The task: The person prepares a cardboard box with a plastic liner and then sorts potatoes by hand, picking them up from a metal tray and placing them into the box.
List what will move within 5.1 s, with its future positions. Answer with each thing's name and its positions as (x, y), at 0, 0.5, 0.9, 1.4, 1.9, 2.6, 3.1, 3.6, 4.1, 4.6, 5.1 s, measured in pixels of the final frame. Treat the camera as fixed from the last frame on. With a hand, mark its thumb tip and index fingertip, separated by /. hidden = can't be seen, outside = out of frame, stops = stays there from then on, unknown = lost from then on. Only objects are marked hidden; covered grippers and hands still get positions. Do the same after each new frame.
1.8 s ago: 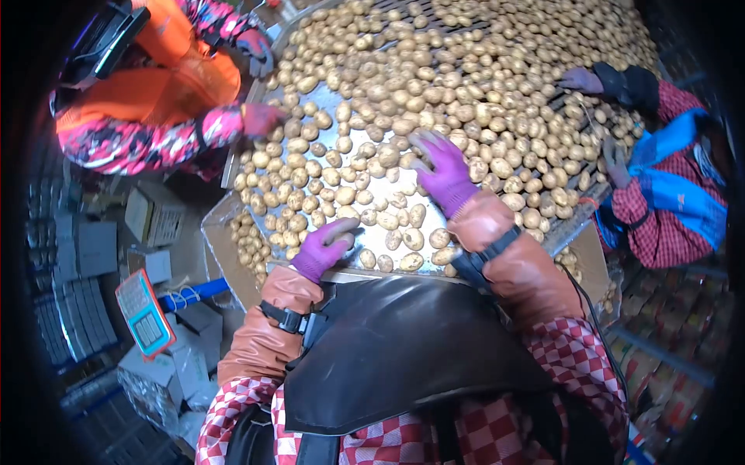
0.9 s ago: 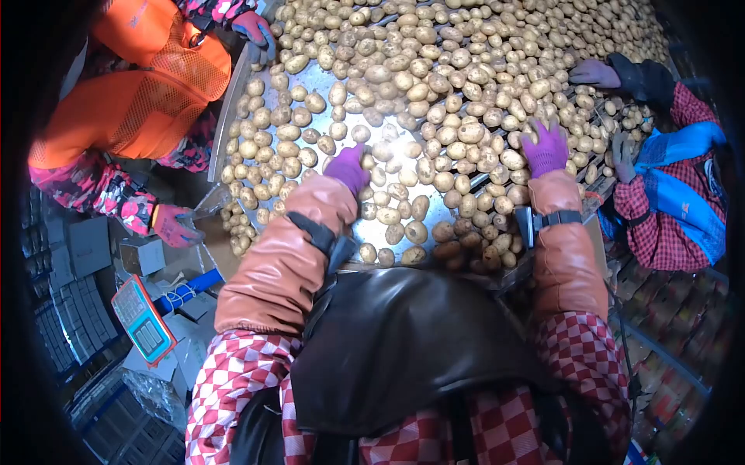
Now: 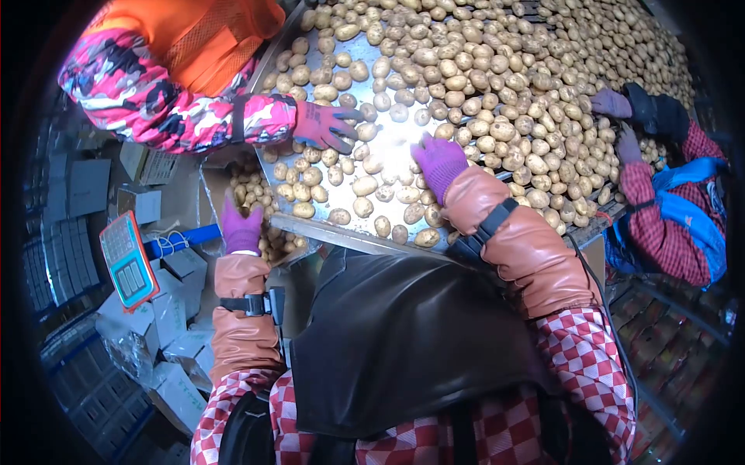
handful of yellow potatoes: hidden hidden (468, 164) (379, 214) (231, 225) hidden hidden hidden hidden hidden hidden
handful of yellow potatoes: hidden hidden hidden hidden hidden (451, 213) (478, 192) (454, 181) stops
left hand: (262, 204)/(236, 184) (396, 201)/(396, 177) (401, 205)/(404, 177) (375, 191)/(400, 188) (217, 225)/(234, 213) (436, 240)/(456, 219) (490, 169)/(493, 175) (464, 161)/(468, 176) (461, 161)/(466, 177) (464, 166)/(465, 182) (464, 167)/(464, 183)
right hand: (429, 162)/(419, 143) (446, 193)/(444, 185) (469, 171)/(468, 142) (385, 218)/(376, 171) (447, 244)/(442, 213) (483, 183)/(486, 165) (493, 182)/(507, 152) (514, 165)/(518, 159) (509, 138)/(528, 123) (573, 149)/(581, 139) (586, 145)/(583, 136)

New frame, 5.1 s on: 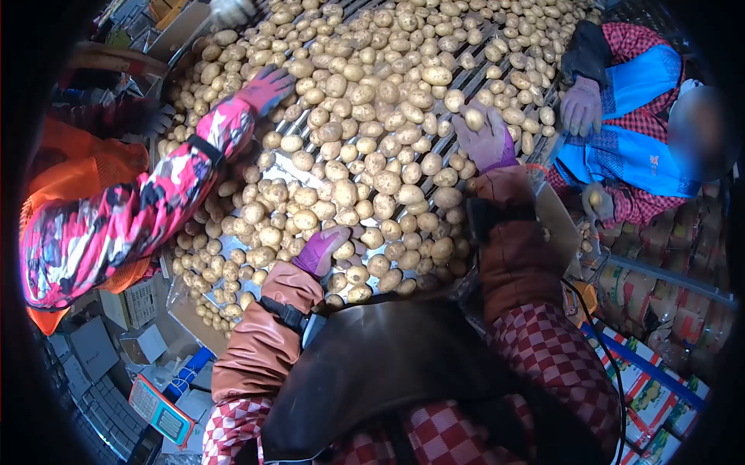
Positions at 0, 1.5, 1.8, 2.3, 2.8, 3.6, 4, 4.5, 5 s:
handful of yellow potatoes: (345, 249) (323, 244) (273, 285) hidden hidden hidden hidden hidden hidden
handful of yellow potatoes: hidden hidden hidden hidden hidden (329, 253) (341, 251) (291, 288) hidden
handful of yellow potatoes: hidden hidden hidden hidden hidden (365, 148) (399, 172) (370, 138) (354, 145)
left hand: (344, 229)/(359, 235) (305, 230)/(330, 212) (249, 283)/(270, 252) (215, 334)/(207, 330) (276, 240)/(271, 229) (329, 263)/(332, 256) (336, 264)/(339, 250) (305, 300)/(292, 284) (235, 314)/(214, 303)
right hand: (471, 116)/(464, 104) (343, 185)/(337, 161) (349, 168)/(347, 141) (363, 166)/(356, 144) (365, 173)/(365, 158) (363, 158)/(359, 132) (419, 164)/(399, 148) (353, 148)/(362, 127) (352, 160)/(356, 135)

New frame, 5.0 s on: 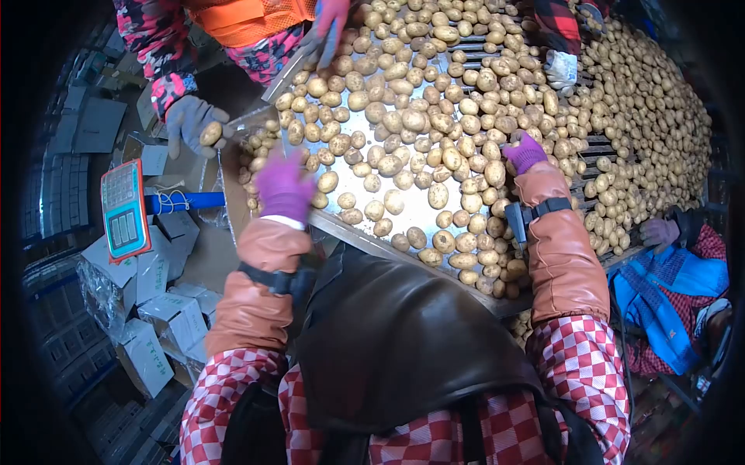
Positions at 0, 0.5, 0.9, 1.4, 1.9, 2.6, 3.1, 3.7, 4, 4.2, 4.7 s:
handful of yellow potatoes: (512, 149) (523, 193) (373, 210) (243, 210) hidden hidden hidden hidden hidden hidden hidden
handful of yellow potatoes: hidden hidden hidden hidden (317, 158) (342, 155) (332, 156) (357, 152) (356, 149) (352, 152) hidden
left hand: (314, 180)/(305, 153) (452, 202)/(458, 191) (386, 205)/(394, 182) (230, 191)/(248, 181) (321, 167)/(316, 145) (355, 171)/(332, 144) (341, 168)/(331, 149) (370, 162)/(353, 146) (367, 161)/(353, 145) (362, 163)/(350, 145) (280, 180)/(267, 159)
right hand: (505, 156)/(517, 144) (532, 182)/(526, 164) (367, 233)/(374, 185) (397, 213)/(394, 175) (555, 181)/(569, 163) (524, 263)/(537, 248) (517, 272)/(529, 258) stops

